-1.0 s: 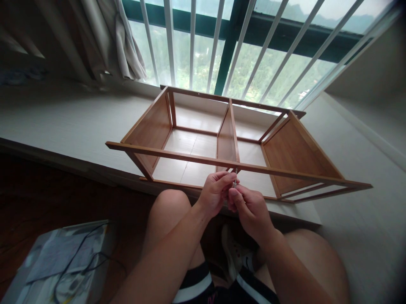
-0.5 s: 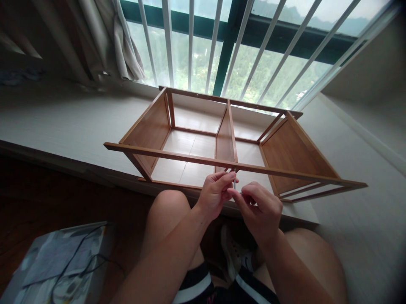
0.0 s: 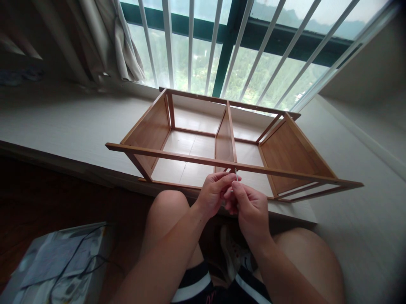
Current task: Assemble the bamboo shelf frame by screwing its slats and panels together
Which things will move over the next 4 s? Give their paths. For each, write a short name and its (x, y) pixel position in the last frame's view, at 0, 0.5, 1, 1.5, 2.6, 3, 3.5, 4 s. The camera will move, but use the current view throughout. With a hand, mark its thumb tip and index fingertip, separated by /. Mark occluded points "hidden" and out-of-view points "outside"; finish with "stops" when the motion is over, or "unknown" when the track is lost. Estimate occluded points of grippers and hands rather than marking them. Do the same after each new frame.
right hand: (236, 185)/(229, 201) (237, 183)/(224, 202) (227, 193)/(238, 202) (240, 187)/(232, 200) (235, 186)/(231, 195) (234, 192)/(236, 199) (237, 188)/(231, 196) (233, 190)/(242, 195)

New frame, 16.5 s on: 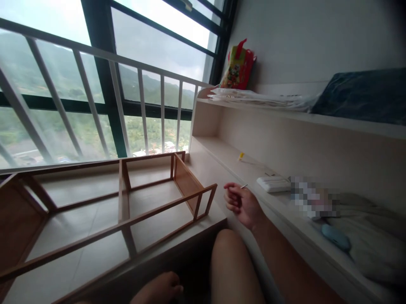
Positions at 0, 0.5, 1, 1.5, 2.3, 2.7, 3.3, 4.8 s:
small silver hex key: (244, 187) hidden hidden hidden hidden hidden (175, 292) (157, 277)
right hand: (230, 190)/(228, 188) (268, 168)/(267, 167) (267, 175)/(266, 174) (232, 168)/(233, 166) (189, 293)/(188, 296) outside (163, 291)/(155, 292) (148, 268)/(143, 268)

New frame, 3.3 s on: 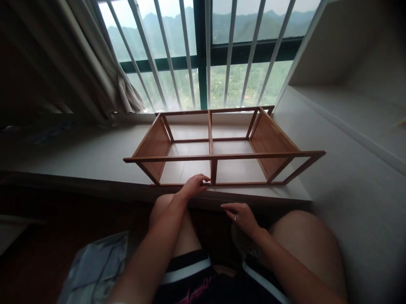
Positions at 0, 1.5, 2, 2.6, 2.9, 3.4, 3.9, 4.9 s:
small silver hex key: (235, 218) (222, 202) (220, 198) (219, 198) (219, 198) (220, 197) (218, 195) hidden
right hand: (227, 211)/(221, 209) (217, 193)/(214, 192) (215, 191)/(214, 189) (214, 190)/(217, 190) (214, 190)/(217, 189) (215, 190)/(217, 189) (215, 190)/(218, 189) (210, 190)/(214, 196)

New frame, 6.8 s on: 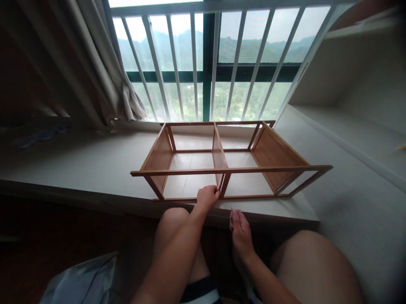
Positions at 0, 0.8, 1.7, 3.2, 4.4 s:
bamboo shelf frame: (219, 159) (223, 155) (231, 157) (240, 163) (242, 165)
small silver hex key: hidden (263, 167) hidden (253, 266) (245, 260)
left hand: (218, 192)/(217, 195) (163, 192)/(149, 186) (196, 212)/(187, 203) (226, 238)/(229, 224) (228, 224)/(241, 219)

